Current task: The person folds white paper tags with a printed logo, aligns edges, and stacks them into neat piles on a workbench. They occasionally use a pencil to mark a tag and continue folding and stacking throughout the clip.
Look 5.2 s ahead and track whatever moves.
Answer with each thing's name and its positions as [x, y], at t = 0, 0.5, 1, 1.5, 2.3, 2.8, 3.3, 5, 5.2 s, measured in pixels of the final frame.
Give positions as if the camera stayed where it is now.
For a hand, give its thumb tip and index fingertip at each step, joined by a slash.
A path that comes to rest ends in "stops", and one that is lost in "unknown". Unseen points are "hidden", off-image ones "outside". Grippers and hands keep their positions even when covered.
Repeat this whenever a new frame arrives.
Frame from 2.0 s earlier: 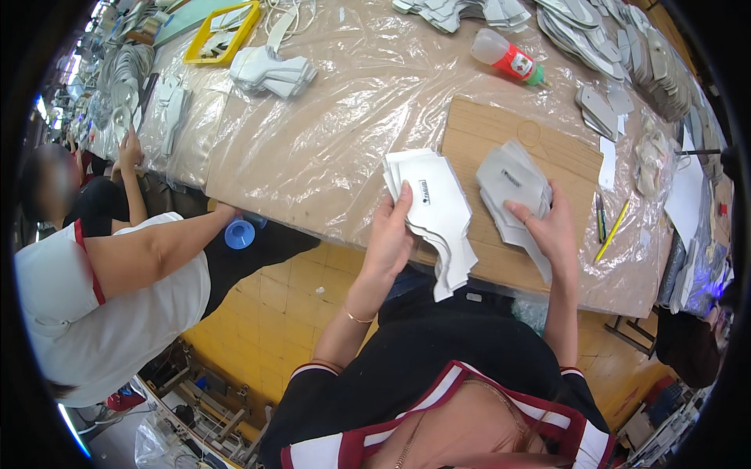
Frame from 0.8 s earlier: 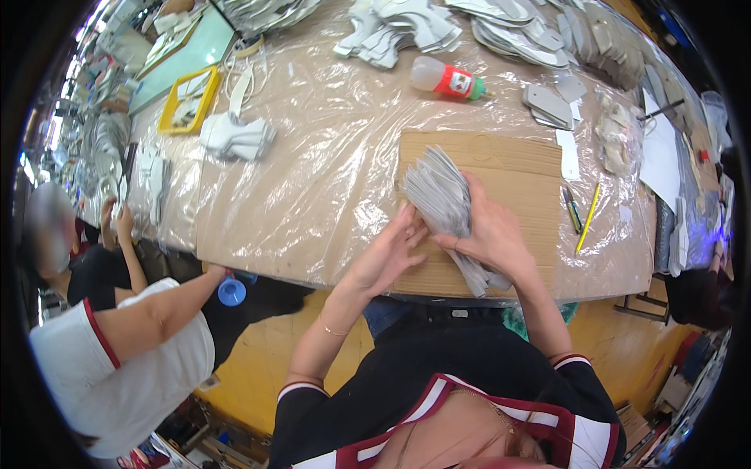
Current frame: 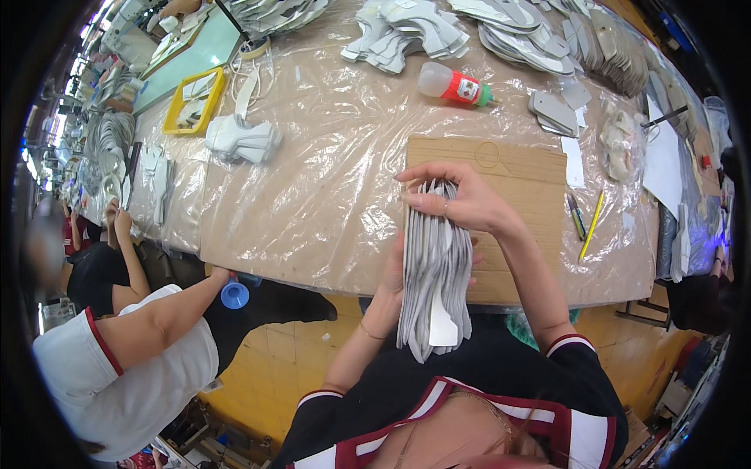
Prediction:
stack of white die-cut pieces: [435, 264] [389, 246] [382, 243] [404, 232] [421, 234] [423, 285] [364, 196] [424, 217] [416, 187]
thin yellow rubber band: [489, 154] [491, 154] [491, 155] [450, 189] [510, 134] [444, 161] [366, 196] [428, 209] [417, 179]
left hand: [392, 226]/[454, 224] [368, 224]/[413, 210] [361, 217]/[411, 206] [362, 208]/[411, 198] [390, 210]/[432, 195] [431, 223]/[448, 203] [345, 197]/[344, 183] [387, 187]/[387, 187] [319, 153]/[315, 152]
right hand: [416, 199]/[404, 178] [481, 168]/[487, 156] [484, 171]/[493, 164] [443, 188]/[444, 175] [504, 122]/[500, 107] [489, 311]/[402, 277] [612, 202]/[580, 186] [451, 197]/[458, 166] [434, 170]/[442, 138]

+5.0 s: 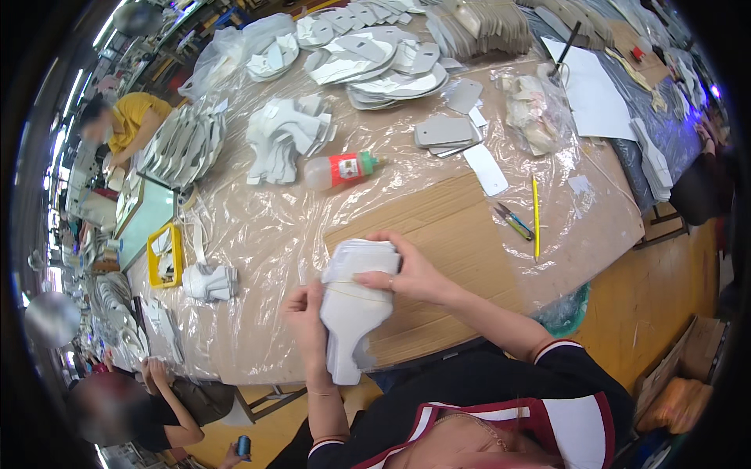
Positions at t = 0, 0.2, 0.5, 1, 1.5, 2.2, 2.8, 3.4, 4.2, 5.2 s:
stack of white die-cut pieces: [356, 299] [329, 285] [334, 257] [340, 247] [330, 242] [319, 254] stops
yellow pencil: [536, 217] [536, 217] [536, 217] [529, 186] [488, 97] [498, 194] [481, 234] [476, 247] [477, 258] [480, 262]
small white paper slip: [478, 117] [478, 117] [478, 117] [478, 117] [479, 106] [430, 245] [422, 250] [421, 257] stops
thin yellow rubber band: [356, 291] [328, 277] [334, 246] [338, 236] [328, 233] [319, 242] stops
left hand: [318, 287]/[321, 284] [254, 284]/[254, 282] [331, 270]/[302, 250] [362, 261]/[304, 234] [350, 266]/[298, 230] [446, 277]/[434, 241] [418, 260]/[413, 240] [428, 258]/[420, 259] [424, 290]/[427, 270] [426, 292]/[428, 269]
right hand: [362, 278]/[368, 240] [333, 267]/[341, 226] [400, 224]/[416, 190] [534, 194]/[537, 180] [475, 110]/[494, 113] [483, 197]/[495, 193] [460, 220]/[461, 227] [437, 240]/[455, 240] [431, 248]/[443, 257] [434, 251]/[445, 255]

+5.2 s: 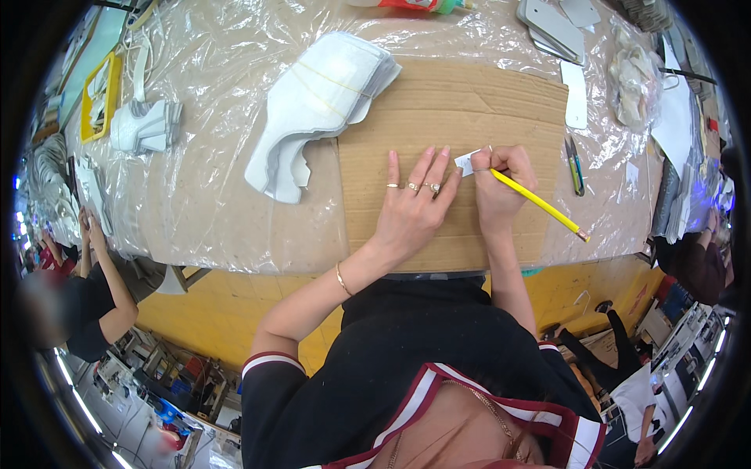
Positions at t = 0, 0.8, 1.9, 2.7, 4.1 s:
yellow pencil: [537, 203] [543, 203] [549, 197] [550, 191] [570, 164]
small white paper slip: [467, 163] [473, 162] [468, 158] [469, 157] [373, 61]
left hand: [439, 194]/[456, 170] [444, 196]/[454, 171] [435, 193]/[460, 168] [436, 190]/[458, 167] [303, 98]/[318, 71]
right hand: [476, 152]/[490, 166] [490, 158]/[500, 174] [489, 151]/[500, 164] [496, 148]/[506, 161] [392, 48]/[392, 29]

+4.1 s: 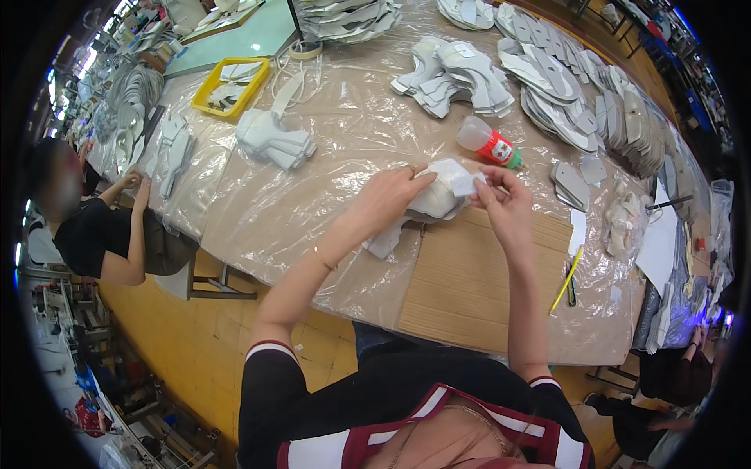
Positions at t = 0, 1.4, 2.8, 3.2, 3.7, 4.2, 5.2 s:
stack of white die-cut pieces: [432, 197] [433, 195] [389, 81] stops
stack of white logo-printed pieces: [273, 138] [273, 138] [273, 141] [296, 131] [462, 266] [459, 295] [465, 312]
small white paper slip: [466, 185] [442, 190] hidden hidden hidden hidden hidden
yellow rubber band: hidden hidden hidden hidden [457, 248] [481, 274] [549, 258]
left hand: [414, 191]/[430, 178] [432, 229]/[411, 164] [259, 125]/[245, 151] [289, 112]/[267, 112] [477, 271]/[439, 218] [461, 292]/[458, 252] [456, 300]/[465, 301]
right hand: [480, 181]/[482, 169] [477, 188]/[488, 173] [473, 214]/[474, 211] [477, 213]/[479, 209] [497, 272]/[499, 250] [530, 286]/[520, 292] [486, 270]/[472, 253]

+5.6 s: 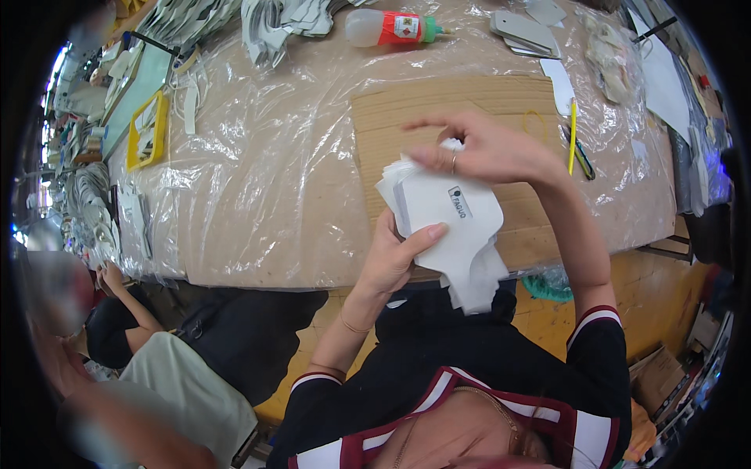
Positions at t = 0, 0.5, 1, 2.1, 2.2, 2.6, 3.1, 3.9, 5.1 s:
stack of white logo-printed pieces: [452, 223] [437, 203] [447, 219] [439, 214] [439, 222] [449, 218] [430, 210] [444, 219] [453, 225]
white logo-printed piece: [458, 217] [437, 194] [447, 211] [439, 203] [451, 188] [473, 94] [464, 94] hidden hidden
white logo-printed piece: hidden hidden hidden hidden hidden [450, 212] [433, 204] [475, 95] hidden
white logo-printed piece: hidden hidden hidden hidden hidden hidden hidden [442, 212] [427, 91]
left hand: [437, 227]/[435, 194] [430, 219]/[426, 192] [440, 240]/[430, 205] [434, 213]/[428, 200] [435, 215]/[428, 201] [429, 221]/[427, 201] [414, 218]/[417, 194] [421, 228]/[419, 204] [427, 236]/[428, 207]
right hand: [418, 153]/[412, 135] [461, 188]/[444, 154] [468, 197]/[450, 159] [466, 190]/[461, 165] [479, 177]/[475, 163] [497, 84]/[501, 59] [454, 207]/[456, 161] [470, 135]/[490, 78] [442, 96]/[431, 58]

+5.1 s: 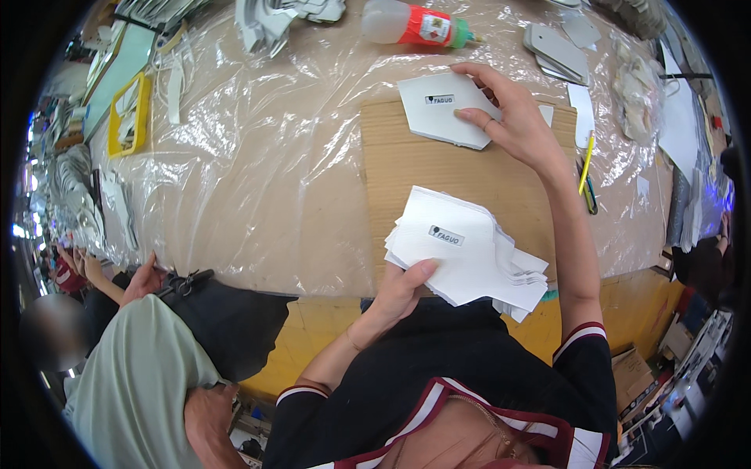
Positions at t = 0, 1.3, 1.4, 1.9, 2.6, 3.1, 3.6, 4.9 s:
white logo-printed piece: [448, 108] [388, 107] stops
white logo-printed piece: [455, 244] [555, 232] [578, 226] [552, 192] stops
white logo-printed piece: hidden [459, 248] [457, 249] [451, 249] [455, 250] [561, 232] stops
left hand: [431, 263]/[431, 223] [440, 277]/[436, 228] [439, 279]/[436, 229] [431, 282]/[429, 227] [439, 279]/[435, 227] [433, 277]/[434, 223] [437, 277]/[434, 223] [444, 240]/[435, 218]
right hand: [463, 112]/[457, 68] [574, 226]/[578, 202] [597, 218]/[599, 194] [522, 238]/[533, 201] [479, 243]/[501, 216] [593, 203]/[602, 184] [470, 247]/[482, 204] [470, 235]/[469, 212]

